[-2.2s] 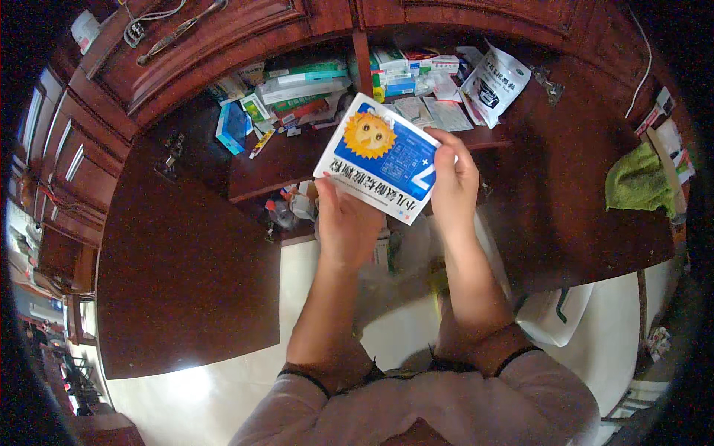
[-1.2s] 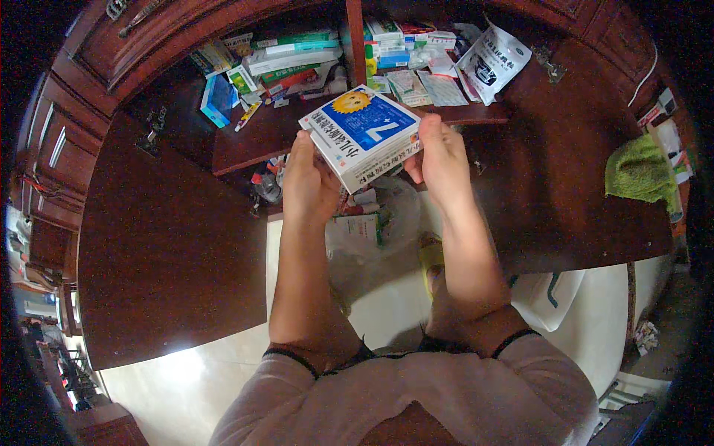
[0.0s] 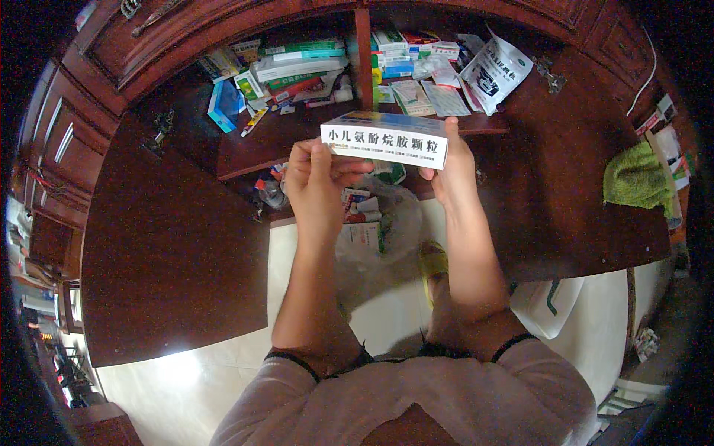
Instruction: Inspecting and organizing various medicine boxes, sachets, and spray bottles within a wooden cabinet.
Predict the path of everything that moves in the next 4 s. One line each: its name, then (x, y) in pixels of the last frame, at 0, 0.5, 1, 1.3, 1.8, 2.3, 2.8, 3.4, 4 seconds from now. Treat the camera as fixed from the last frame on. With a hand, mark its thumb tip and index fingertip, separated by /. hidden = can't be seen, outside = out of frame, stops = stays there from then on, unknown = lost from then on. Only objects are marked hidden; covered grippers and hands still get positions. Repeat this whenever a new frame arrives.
blue and white medicine box with cartoon lion: (385, 139) (391, 140) (396, 138) (394, 141) (392, 133) (399, 135) (402, 139) (393, 142) (379, 140)
left hand: (317, 141)/(328, 145) (317, 143)/(329, 139) (325, 144)/(335, 135) (354, 153)/(338, 126) (367, 165)/(333, 125) (377, 173)/(342, 127) (386, 175)/(343, 125) (373, 167)/(336, 125) (341, 154)/(330, 124)
right hand: (454, 116)/(423, 135) (449, 118)/(416, 136) (454, 118)/(419, 123) (437, 131)/(417, 117) (426, 148)/(415, 118) (419, 154)/(413, 118) (415, 154)/(410, 119) (432, 143)/(431, 123) (425, 149)/(437, 112)

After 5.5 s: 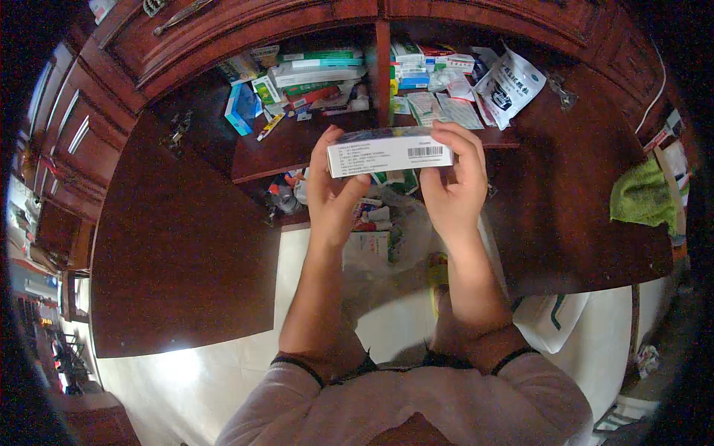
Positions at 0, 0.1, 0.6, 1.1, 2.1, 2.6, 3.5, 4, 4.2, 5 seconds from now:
blue and white medicine box with cartoon lion: (389, 153) (390, 153) (390, 153) (389, 152) (388, 153) (390, 153) (391, 155) (364, 143) stops
left hand: (368, 176)/(338, 132) (368, 177)/(338, 132) (364, 180)/(337, 133) (362, 181)/(335, 133) (364, 177)/(337, 132) (365, 178)/(338, 133) (368, 180)/(337, 133) (356, 173)/(343, 148) (354, 174)/(337, 146) (323, 172)/(324, 135)
right hand: (432, 161)/(437, 133) (433, 161)/(437, 134) (432, 159)/(438, 132) (430, 159)/(436, 134) (430, 163)/(435, 134) (431, 162)/(433, 135) (434, 162)/(432, 137) (407, 180)/(401, 171) (405, 177)/(400, 171) (400, 172)/(427, 137)

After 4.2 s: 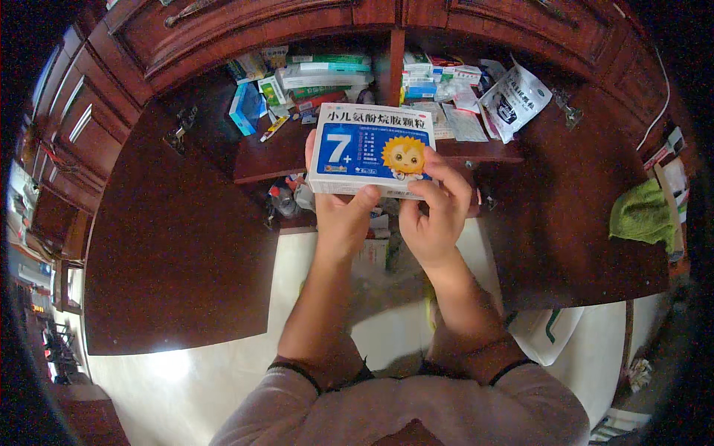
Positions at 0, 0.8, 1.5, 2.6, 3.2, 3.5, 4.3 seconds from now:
blue and white medicine box with cartoon lion: (373, 149) (375, 146) (381, 144) (401, 149) (396, 145) (383, 150) (388, 146)
left hand: (364, 182)/(347, 153) (334, 179)/(334, 141) (350, 186)/(321, 135) (364, 176)/(388, 156) (362, 172)/(388, 155) (361, 163)/(401, 159) (380, 175)/(423, 186)
right hand: (414, 188)/(412, 182) (409, 183)/(440, 149) (413, 178)/(444, 145) (410, 193)/(412, 171) (402, 194)/(405, 166) (413, 172)/(437, 136) (443, 156)/(438, 139)

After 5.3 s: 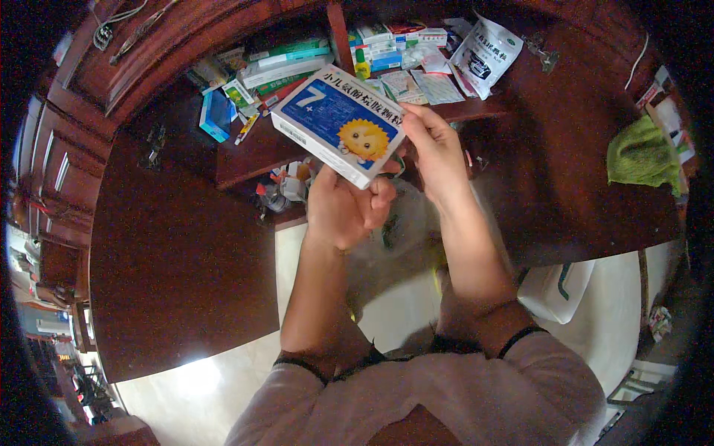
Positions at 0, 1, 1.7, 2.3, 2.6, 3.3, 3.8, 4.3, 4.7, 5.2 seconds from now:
blue and white medicine box with cartoon lion: (340, 125) (349, 136) (344, 132) (351, 131) (353, 136) (340, 144) (347, 137) (356, 129) stops
left hand: (334, 148)/(388, 151) (311, 146)/(343, 133) (324, 159)/(343, 135) (359, 168)/(353, 145) (369, 175)/(358, 150) (368, 181)/(357, 148) (369, 182)/(358, 149) (380, 179)/(372, 148) stops
right hand: (406, 114)/(392, 108) (350, 174)/(388, 101) (415, 126)/(405, 109) (416, 118)/(410, 91) (415, 119)/(408, 89) (389, 141)/(400, 95) (377, 145)/(404, 87) (383, 131)/(416, 79) stops

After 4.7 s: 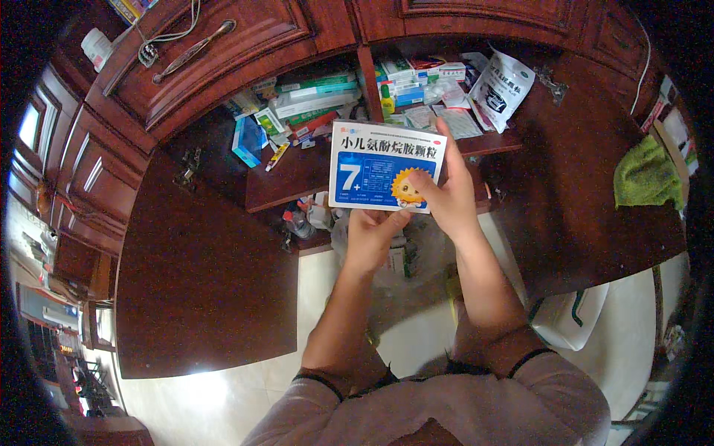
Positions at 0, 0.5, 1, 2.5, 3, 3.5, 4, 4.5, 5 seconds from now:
blue and white medicine box with cartoon lion: (386, 166) (387, 166) (386, 165) (405, 186) (403, 183) (400, 186) (374, 173) (365, 185) (354, 203)
left hand: (409, 212)/(402, 183) (409, 211)/(402, 183) (409, 210)/(402, 184) (397, 231)/(354, 161) (386, 219)/(348, 165) (384, 219)/(350, 167) (376, 200)/(319, 153) (380, 201)/(329, 151) (316, 178)/(317, 161)
right hand: (410, 170)/(439, 123) (411, 169)/(439, 124) (412, 166)/(437, 126) (429, 165)/(396, 159) (443, 167)/(402, 153) (449, 165)/(406, 151) (429, 164)/(388, 156) (408, 170)/(377, 171) (390, 190)/(366, 196)

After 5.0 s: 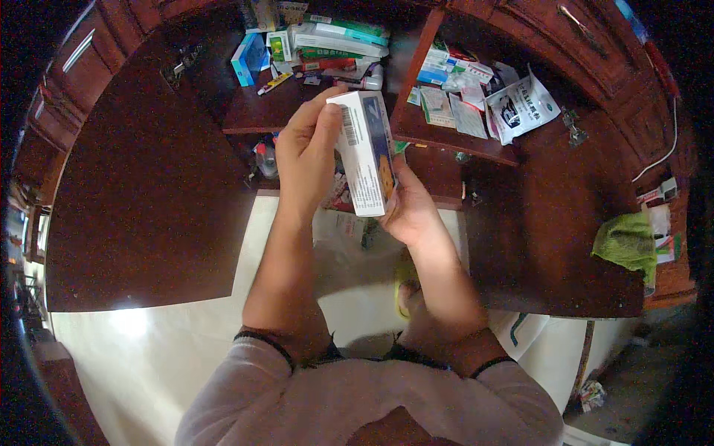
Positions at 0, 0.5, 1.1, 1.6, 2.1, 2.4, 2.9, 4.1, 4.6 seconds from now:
blue and white medicine box with cartoon lion: (364, 152) (376, 142) (427, 126) (582, 7) hidden hidden hidden hidden hidden
teal, white and yellow medicine box: hidden hidden hidden hidden hidden hidden hidden (356, 97) (391, 117)
left hand: (340, 109)/(344, 92) (369, 132)/(352, 84) (405, 178)/(410, 115) (366, 148)/(366, 115) (356, 132)/(351, 107) (337, 145)/(329, 118) (336, 134)/(321, 110) (305, 114)/(295, 99) (336, 119)/(325, 93)
right hand: (399, 153)/(370, 151) (402, 154)/(377, 147) (429, 148)/(407, 132) (631, 71)/(612, 41) unknown

